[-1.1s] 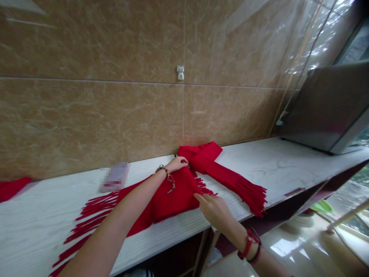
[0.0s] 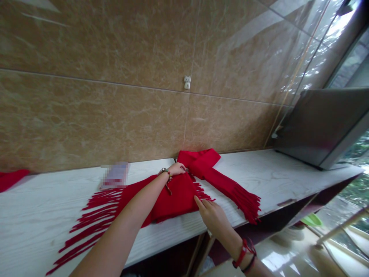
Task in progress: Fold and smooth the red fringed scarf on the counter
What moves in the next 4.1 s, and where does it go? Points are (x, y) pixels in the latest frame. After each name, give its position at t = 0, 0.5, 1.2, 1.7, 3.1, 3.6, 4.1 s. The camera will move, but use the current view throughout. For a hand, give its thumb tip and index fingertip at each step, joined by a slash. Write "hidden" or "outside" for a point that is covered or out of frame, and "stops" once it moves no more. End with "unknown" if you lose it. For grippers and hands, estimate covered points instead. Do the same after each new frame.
red fringed scarf: (164, 201) (159, 204) (115, 228) (65, 254) (87, 236) stops
left hand: (185, 173)/(187, 172) (167, 177)/(170, 171) (116, 211)/(125, 197) (81, 220)/(94, 206) (87, 218)/(93, 203) stops
right hand: (203, 207)/(195, 197) (177, 185)/(177, 175) (135, 203)/(138, 190) (89, 215)/(93, 201) (115, 203)/(117, 190) unknown

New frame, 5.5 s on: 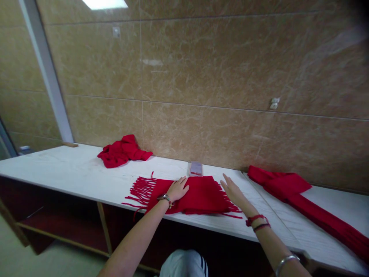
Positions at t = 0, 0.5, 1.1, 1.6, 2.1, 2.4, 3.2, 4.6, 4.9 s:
red fringed scarf: (187, 197) (183, 194) (186, 195) (188, 195) (189, 194) (190, 194) (202, 192) (203, 193) (206, 195)
left hand: (189, 185)/(188, 178) (166, 182)/(168, 179) (157, 180)/(157, 181) (159, 179)/(159, 180) (161, 178)/(161, 178) (163, 176)/(162, 177) unknown
right hand: (221, 182)/(221, 174) (198, 197)/(196, 189) (151, 212)/(153, 211) (151, 211)/(153, 209) (158, 202)/(156, 204) (158, 198)/(157, 199) (222, 191)/(216, 182) (221, 185)/(219, 186) (225, 178)/(219, 177)

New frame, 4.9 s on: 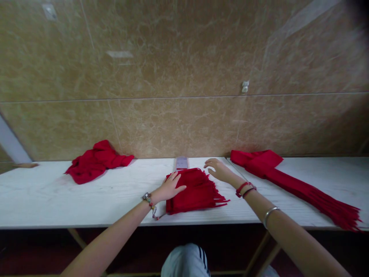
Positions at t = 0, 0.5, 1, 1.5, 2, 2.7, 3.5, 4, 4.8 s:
red fringed scarf: (193, 192) (192, 190) (191, 194) (190, 193) (193, 190) (180, 185) (167, 188) (167, 187) (168, 185)
left hand: (187, 187)/(181, 175) (189, 197)/(182, 176) (188, 198)/(180, 175) (189, 198)/(181, 176) (189, 197)/(182, 177) (178, 188)/(177, 178) (170, 203)/(174, 184) (167, 210)/(173, 186) (143, 193)/(160, 187)
right hand: (210, 170)/(204, 170) (216, 185)/(215, 190) (187, 180)/(183, 176) (195, 182)/(188, 175) (219, 184)/(212, 184) (186, 182)/(183, 176) (195, 182)/(187, 181) (190, 204)/(187, 199) (231, 189)/(225, 191)

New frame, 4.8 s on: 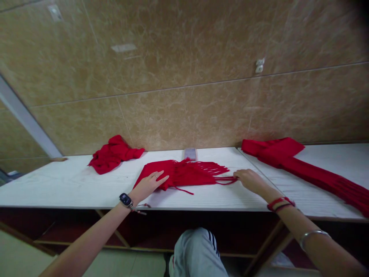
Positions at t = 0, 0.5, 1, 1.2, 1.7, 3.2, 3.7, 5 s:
red fringed scarf: (176, 175) (181, 177) (186, 183) (186, 183) (183, 183) (177, 183) stops
left hand: (153, 182)/(168, 176) (175, 173)/(175, 163) (179, 176)/(175, 166) (184, 176)/(178, 163) (150, 166)/(157, 160) (171, 175)/(171, 166) (178, 178)/(177, 170) unknown
right hand: (240, 179)/(233, 181) (197, 167)/(194, 165) (204, 175)/(208, 166) (199, 174)/(199, 166) (204, 176)/(204, 168) (199, 177)/(196, 168) (222, 175)/(218, 169) (201, 174)/(199, 169)

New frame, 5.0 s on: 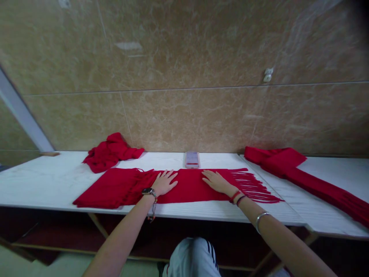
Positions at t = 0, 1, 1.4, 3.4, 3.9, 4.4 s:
red fringed scarf: (179, 187) (181, 186) (182, 186) (165, 190) (171, 189) (165, 189)
right hand: (204, 179)/(201, 173) (219, 170)/(218, 171) (221, 170)/(218, 170) (212, 194)/(204, 184) (205, 193)/(197, 183) (188, 193)/(184, 181)

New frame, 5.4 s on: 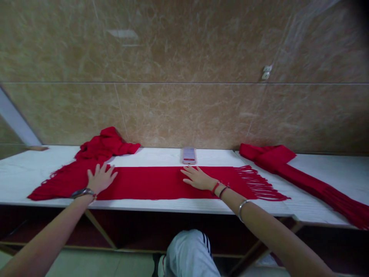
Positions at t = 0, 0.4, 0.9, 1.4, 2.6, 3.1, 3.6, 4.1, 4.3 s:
red fringed scarf: (153, 183) (159, 182) (161, 182) (171, 183) (162, 184) (162, 184) (153, 179) (157, 181) (156, 181)
left hand: (119, 172)/(116, 166) (148, 175)/(150, 168) (154, 171)/(155, 166) (174, 174)/(175, 167) (176, 175)/(176, 165) (185, 197)/(182, 176) (178, 195)/(188, 193) (184, 194)/(186, 195) (185, 194)/(186, 196)
right hand: (182, 181)/(180, 171) (199, 179)/(197, 171) (214, 172)/(212, 164) (239, 172)/(234, 168) (207, 173)/(203, 165) (201, 191)/(198, 179) (208, 195)/(199, 192) (199, 194)/(198, 196) (199, 193)/(198, 196)

